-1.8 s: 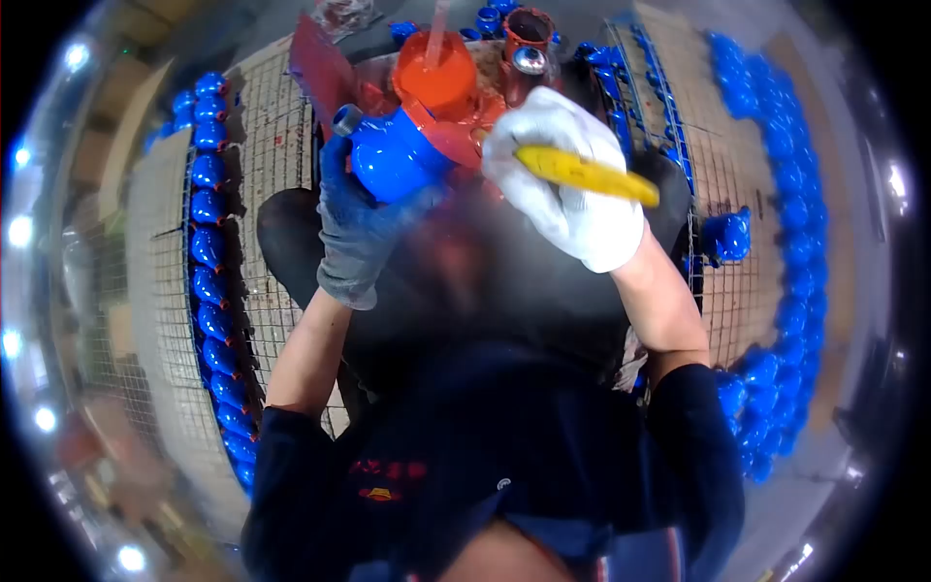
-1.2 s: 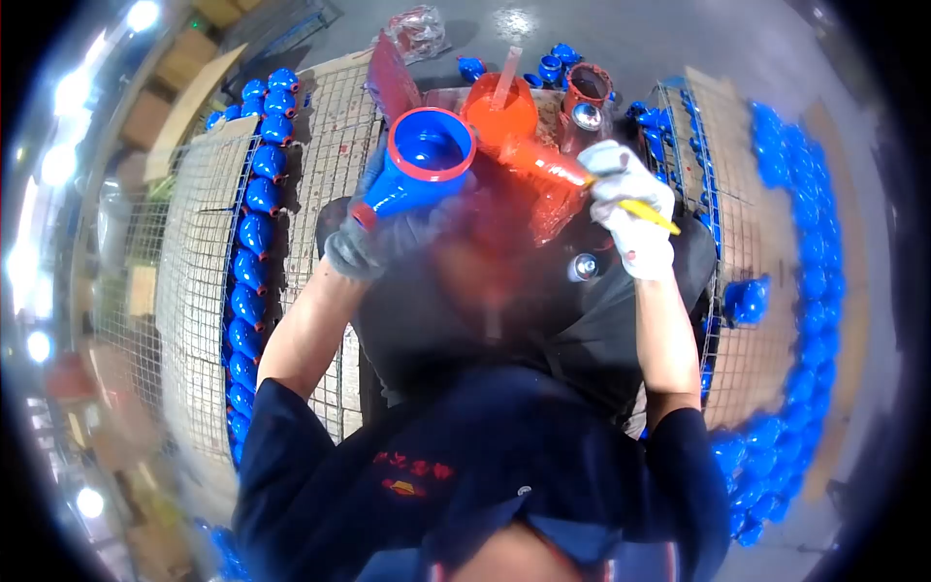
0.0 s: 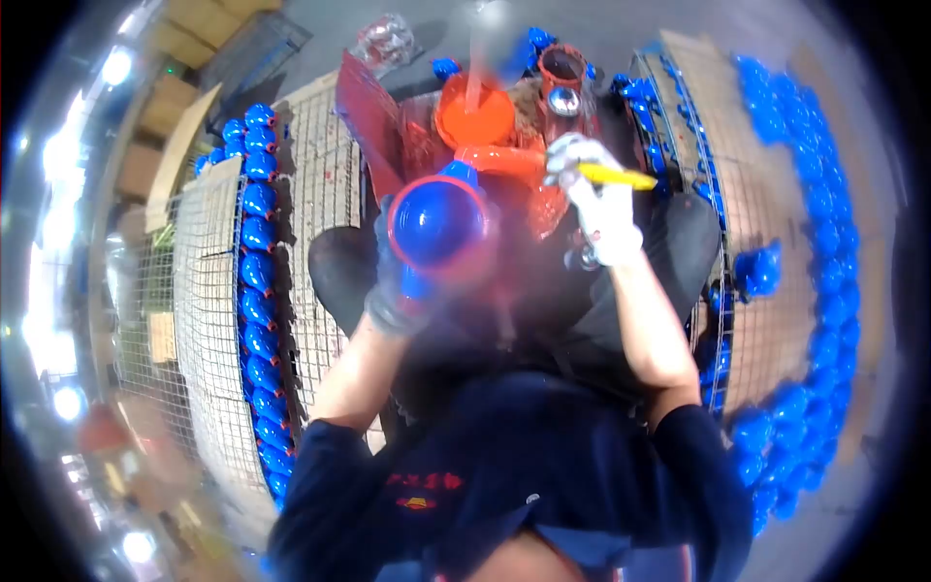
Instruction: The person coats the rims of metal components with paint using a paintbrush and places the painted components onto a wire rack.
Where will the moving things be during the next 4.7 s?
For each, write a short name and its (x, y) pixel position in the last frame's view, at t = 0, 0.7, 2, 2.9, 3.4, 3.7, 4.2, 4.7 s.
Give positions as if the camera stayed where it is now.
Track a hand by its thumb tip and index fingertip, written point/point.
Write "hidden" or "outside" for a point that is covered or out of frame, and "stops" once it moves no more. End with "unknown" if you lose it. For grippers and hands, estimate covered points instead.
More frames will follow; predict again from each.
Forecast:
yellow-handled paintbrush: (567, 170) (590, 109) (528, 277) (420, 181) (557, 186) (789, 216) (750, 85) (780, 76)
blue metal component: (438, 230) (264, 281) (338, 234) (323, 519) hidden hidden hidden hidden
blue metal component: hidden hidden hidden hidden hidden hidden (777, 123) (718, 95)
left hand: (398, 193)/(467, 182) (233, 306)/(268, 256) (273, 245)/(321, 202) (334, 517)/(305, 519) (287, 438)/(259, 439) (328, 294)/(302, 268) (465, 176)/(474, 131) (433, 161)/(424, 136)
right hand: (553, 177)/(553, 161) (575, 116)/(566, 107) (527, 306)/(511, 301) (435, 196)/(414, 191) (554, 218)/(523, 202) (767, 238)/(760, 219) (745, 104)/(741, 95) (747, 93)/(761, 86)

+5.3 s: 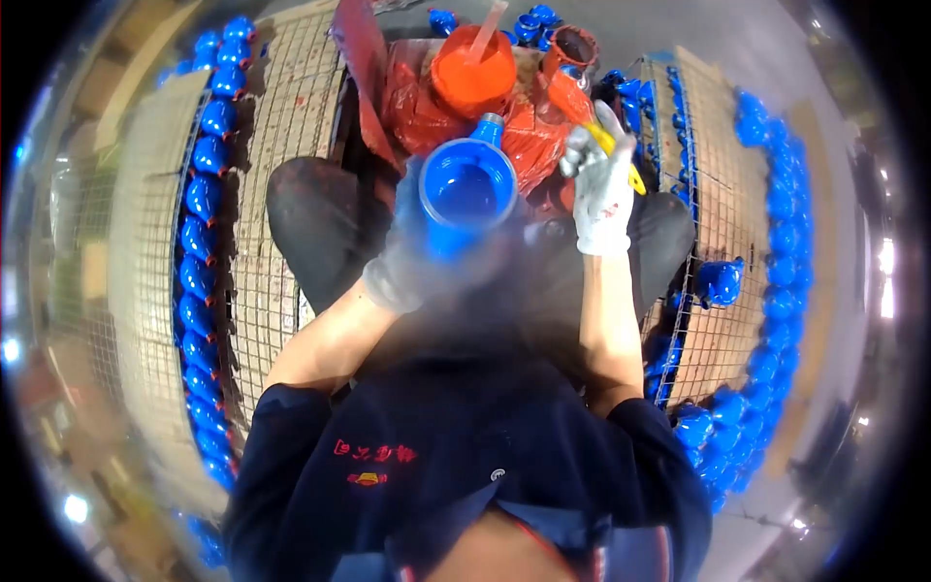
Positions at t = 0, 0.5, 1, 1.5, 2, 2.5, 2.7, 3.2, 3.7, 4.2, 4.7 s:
yellow-handled paintbrush: (594, 131) (620, 143) (581, 168) (573, 177) (549, 104) (507, 105) (531, 96) (573, 83) (578, 158) (550, 158) (638, 122)
blue metal component: (465, 194) (461, 227) (481, 258) (430, 225) (382, 102) (359, 56) (400, 92) (484, 199) (449, 163) (394, 142) (432, 167)
left hand: (406, 158)/(504, 174) (478, 269)/(449, 183) (487, 294)/(484, 211) (424, 204)/(507, 210) (314, 118)/(391, 96) (302, 73)/(373, 47) (408, 105)/(376, 72) (483, 248)/(474, 177) (474, 212)/(418, 132) (342, 115)/(431, 122) (444, 162)/(426, 122)
right hand: (632, 134)/(594, 109) (593, 150)/(590, 131) (560, 182)/(564, 171) (560, 191)/(567, 178) (546, 118)/(545, 101) (511, 107)/(498, 101) (524, 99)/(521, 85) (555, 70)/(560, 72) (535, 170)/(547, 146) (550, 198)/(547, 171) (624, 125)/(624, 106)

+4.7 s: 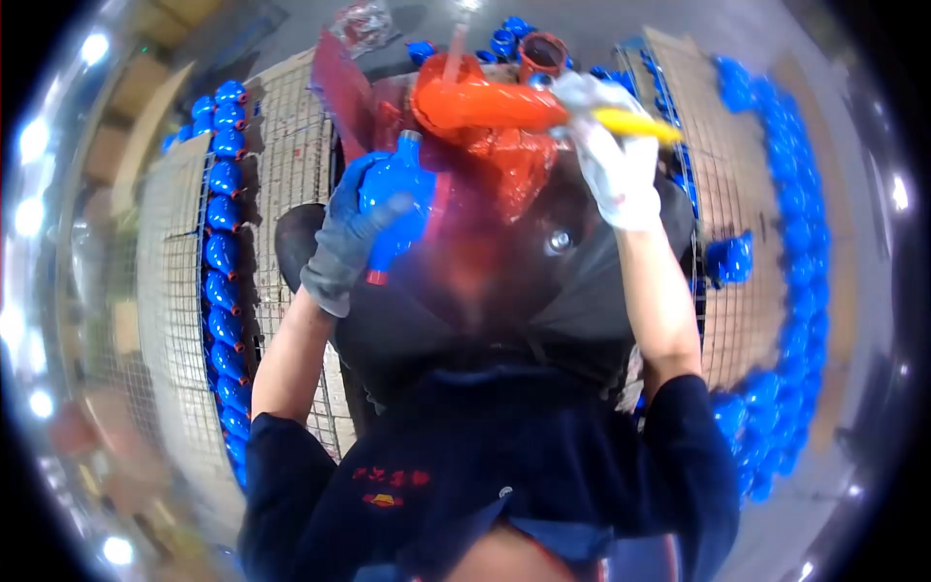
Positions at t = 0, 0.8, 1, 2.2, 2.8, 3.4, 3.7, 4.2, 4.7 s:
yellow-handled paintbrush: (575, 115) (535, 132) (507, 141) (539, 108) (477, 162) (482, 147) (500, 119) (437, 102) (620, 92)
blue metal component: (400, 201) (429, 217) (395, 186) (261, 211) (408, 182) (275, 196) (248, 382) (292, 491) hidden
left hand: (408, 195)/(395, 160) (389, 188)/(426, 180) (384, 170)/(434, 156) (259, 188)/(305, 159) (373, 153)/(417, 138) (259, 192)/(305, 162) (224, 387)/(229, 359) (293, 487)/(267, 486) (266, 423)/(238, 418)
right hand: (561, 122)/(558, 103) (518, 137)/(510, 129) (509, 153)/(505, 141) (532, 122)/(530, 109) (485, 187)/(472, 164) (487, 167)/(483, 148) (486, 131)/(484, 121) (441, 114)/(437, 102) (605, 131)/(594, 98)

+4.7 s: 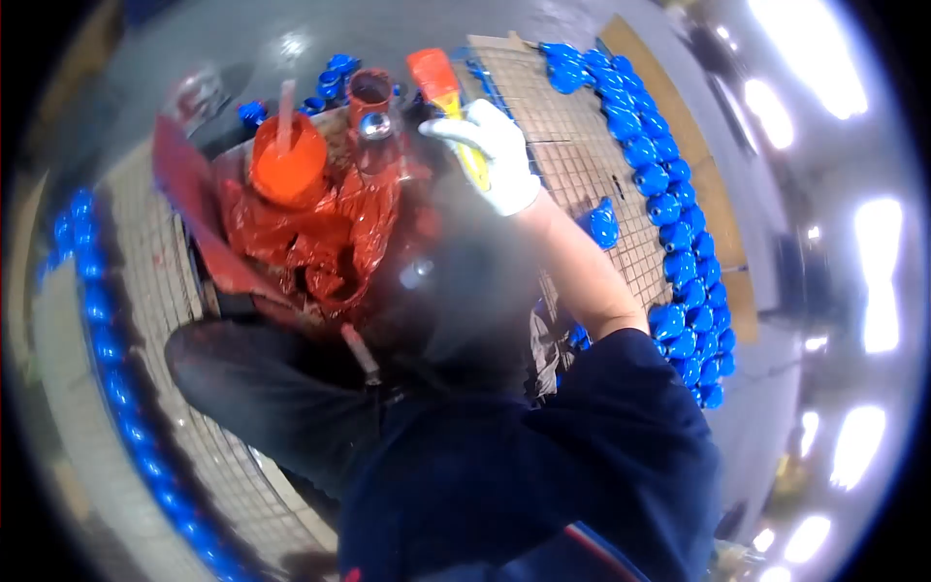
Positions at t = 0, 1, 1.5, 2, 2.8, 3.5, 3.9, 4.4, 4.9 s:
yellow-handled paintbrush: (455, 119) (576, 47) (374, 226) (409, 175) (393, 230) (388, 181) (331, 177) (347, 171) (349, 151)
blue metal component: (567, 74) (540, 60) (235, 262) (280, 306) (352, 324) (242, 302) (200, 214) (232, 219) (363, 281)
left hand: (238, 540)/(213, 546) (287, 202)/(291, 189) (230, 281)/(280, 215) (326, 317)/(257, 279) (376, 356)/(316, 296) (268, 351)/(300, 269) (150, 244)/(206, 175) (263, 235)/(218, 214) (357, 302)/(326, 267)
right hand: (447, 160)/(431, 132) (550, 57)/(558, 50) (338, 265)/(355, 245) (404, 188)/(399, 166) (376, 254)/(375, 240) (385, 195)/(385, 180) (334, 179)/(320, 176) (344, 176)/(336, 170) (329, 151)/(339, 151)

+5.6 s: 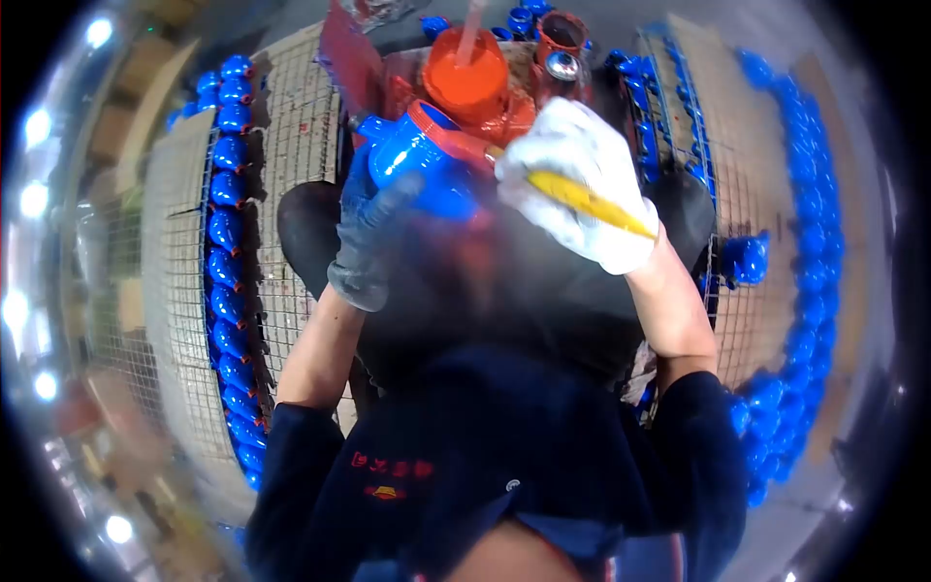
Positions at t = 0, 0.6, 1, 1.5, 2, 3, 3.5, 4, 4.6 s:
yellow-handled paintbrush: (516, 167) (568, 141) (528, 83) (549, 110) (525, 122) (591, 42) (574, 21) (737, 46) (771, 60)
blue metal component: (415, 160) (378, 163) (473, 213) (460, 215) (382, 137) (269, 438) (275, 444) stops
left hand: (415, 177)/(408, 129) (343, 130)/(398, 123) (482, 246)/(465, 170) (464, 218)/(453, 175) (380, 128)/(442, 118) (288, 422)/(262, 434) (281, 422)/(248, 419) (233, 285)/(199, 275) (299, 107)/(278, 83)
right hand: (499, 196)/(501, 164) (569, 170)/(562, 145) (506, 67)/(516, 83) (523, 122)/(518, 112) (511, 124)/(507, 111) (580, 59)/(574, 43) (568, 36)/(559, 23) (730, 54)/(721, 42) (748, 55)/(752, 52)

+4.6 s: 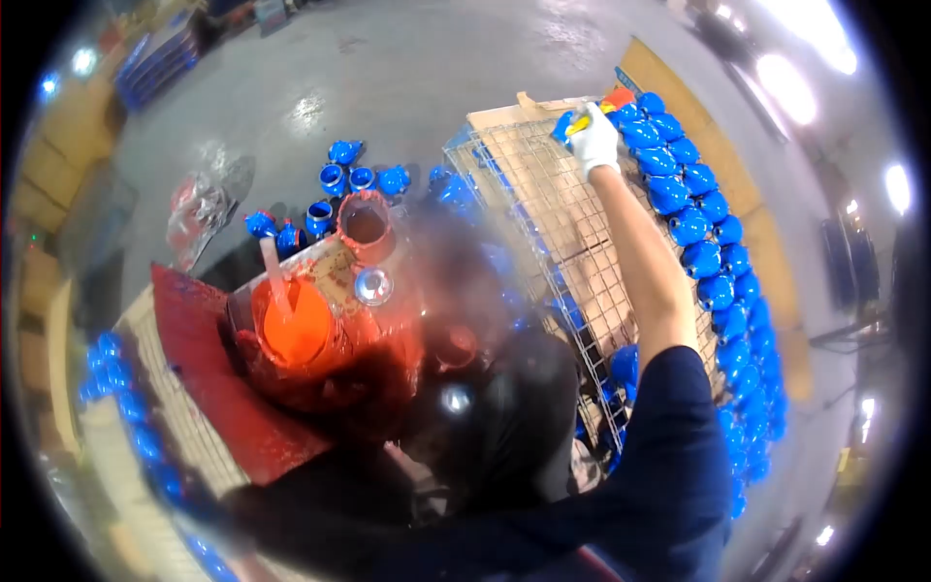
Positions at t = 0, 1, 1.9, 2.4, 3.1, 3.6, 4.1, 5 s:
yellow-handled paintbrush: (599, 111) (409, 415) (377, 519) (373, 495) (336, 368) (324, 404) (326, 510) (364, 553)
blue metal component: (573, 129) (319, 568) (372, 559) (320, 581) (215, 524) (255, 491) (360, 549) (275, 556)
left hand: (186, 466)/(159, 457) (305, 572)/(313, 505) (400, 554)/(345, 529) (302, 565)/(342, 541) (185, 527)/(189, 475) (276, 487)/(231, 459) (370, 525)/(338, 541) (228, 544)/(272, 502)
right hand: (571, 122)/(575, 114) (421, 423)/(408, 396) (368, 540)/(369, 515) (380, 504)/(373, 502) (337, 369)/(322, 370) (332, 402)/(316, 406) (306, 527)/(321, 493) (389, 556)/(369, 567)

